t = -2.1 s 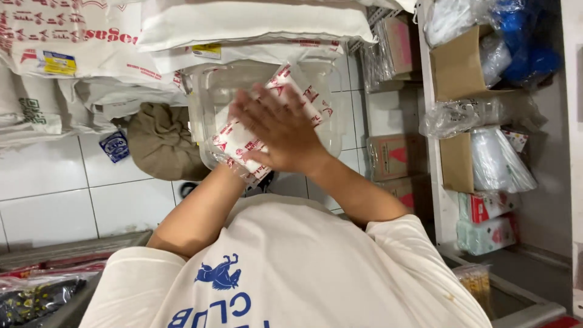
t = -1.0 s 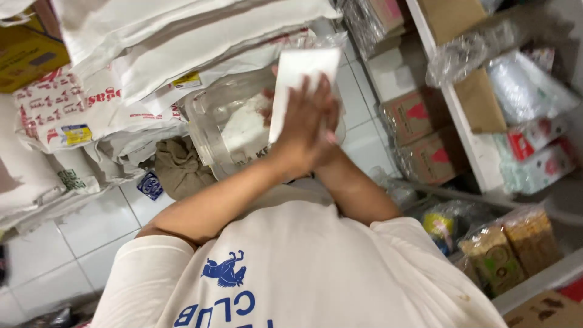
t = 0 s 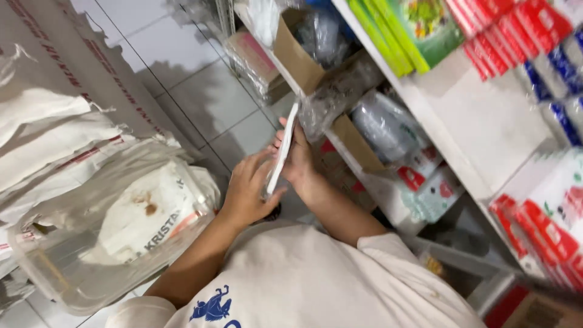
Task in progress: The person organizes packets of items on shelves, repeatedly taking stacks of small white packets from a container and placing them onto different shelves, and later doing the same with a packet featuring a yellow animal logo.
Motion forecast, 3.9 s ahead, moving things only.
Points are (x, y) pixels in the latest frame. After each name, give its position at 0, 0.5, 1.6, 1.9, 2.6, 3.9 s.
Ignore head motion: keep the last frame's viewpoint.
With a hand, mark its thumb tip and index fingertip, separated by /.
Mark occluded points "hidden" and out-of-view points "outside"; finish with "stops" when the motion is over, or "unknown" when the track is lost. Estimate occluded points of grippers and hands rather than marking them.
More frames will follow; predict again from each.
white packet with red print: (283, 149) (283, 71) outside outside stops
left hand: (283, 190)/(275, 158) (265, 74)/(265, 73) outside outside (253, 98)/(260, 120) (22, 296)/(36, 308)
right hand: (297, 128)/(280, 115) (340, 48)/(336, 43) outside outside (315, 112)/(310, 118) (78, 263)/(96, 270)

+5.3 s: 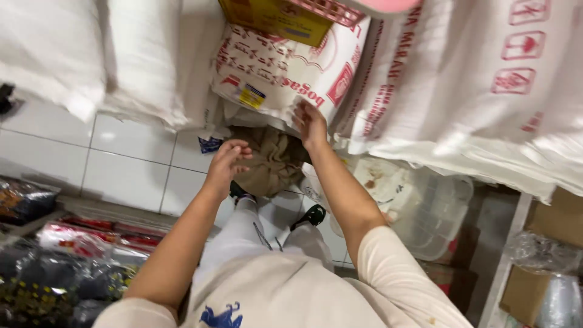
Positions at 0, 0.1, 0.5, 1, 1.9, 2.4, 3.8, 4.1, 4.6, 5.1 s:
white packet with red print: (255, 56) (255, 56) (265, 54) (265, 151) (509, 231) (429, 240) (505, 267) (564, 303) outside outside
left hand: (238, 149)/(246, 145) (220, 147)/(229, 144) (211, 155)/(223, 155) (231, 139)/(266, 129) (432, 190)/(482, 184) (404, 196)/(431, 202) (518, 269)/(540, 232) (564, 311)/outside outside outside
right hand: (309, 106)/(302, 101) (302, 88)/(298, 84) (279, 68)/(282, 71) (276, 175)/(270, 164) (450, 282)/(474, 250) (411, 239)/(447, 213) (539, 289)/(513, 239) outside/(578, 280) outside outside

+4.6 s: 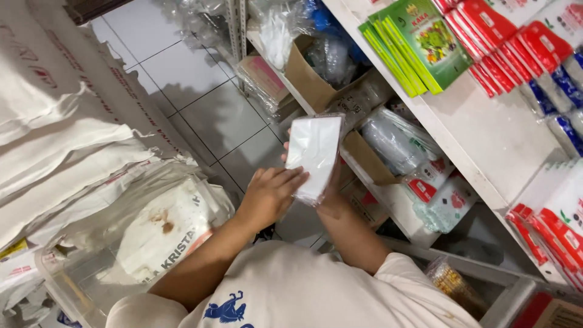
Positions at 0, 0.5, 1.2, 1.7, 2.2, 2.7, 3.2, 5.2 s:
white packet with red print: (313, 157) (298, 96) outside outside outside stops
left hand: (289, 196)/(304, 174) (274, 112)/(275, 123) outside outside (294, 11)/(291, 34) (215, 123)/(228, 139) (151, 161)/(172, 170) outside
right hand: (338, 145)/(303, 131) (341, 93)/(334, 84) outside outside outside (247, 89)/(235, 88) (216, 123)/(202, 119) outside

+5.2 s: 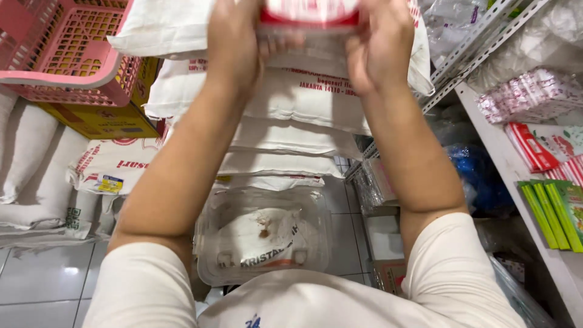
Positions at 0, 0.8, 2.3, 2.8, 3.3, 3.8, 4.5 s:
Tiger plastic bag pack with yellow logo: (310, 11) (271, 191) (334, 192) (362, 211) (472, 283) (571, 312) outside
left hand: outside (221, 173)/(277, 156) (350, 220)/(353, 169) (379, 267)/(400, 221) (439, 321)/(488, 307) (535, 271)/(535, 270) outside
right hand: outside (280, 209)/(297, 168) (353, 181)/(319, 158) (400, 212)/(373, 179) (487, 289)/(474, 252) outside outside

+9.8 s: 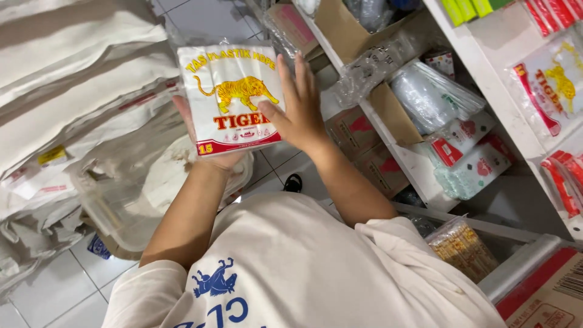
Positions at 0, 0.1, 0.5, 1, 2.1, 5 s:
Tiger plastic bag pack with yellow logo: (232, 98) (246, 86) (379, 96) (469, 102) (578, 57) hidden
left hand: (167, 98)/(224, 64) (194, 83)/(252, 59) (423, 194)/(444, 135) (469, 168)/(483, 94) (555, 50)/(565, 19) outside
right hand: (258, 103)/(282, 54) (277, 102)/(295, 57) (375, 84)/(349, 68) (452, 97)/(445, 81) (571, 64)/outside outside

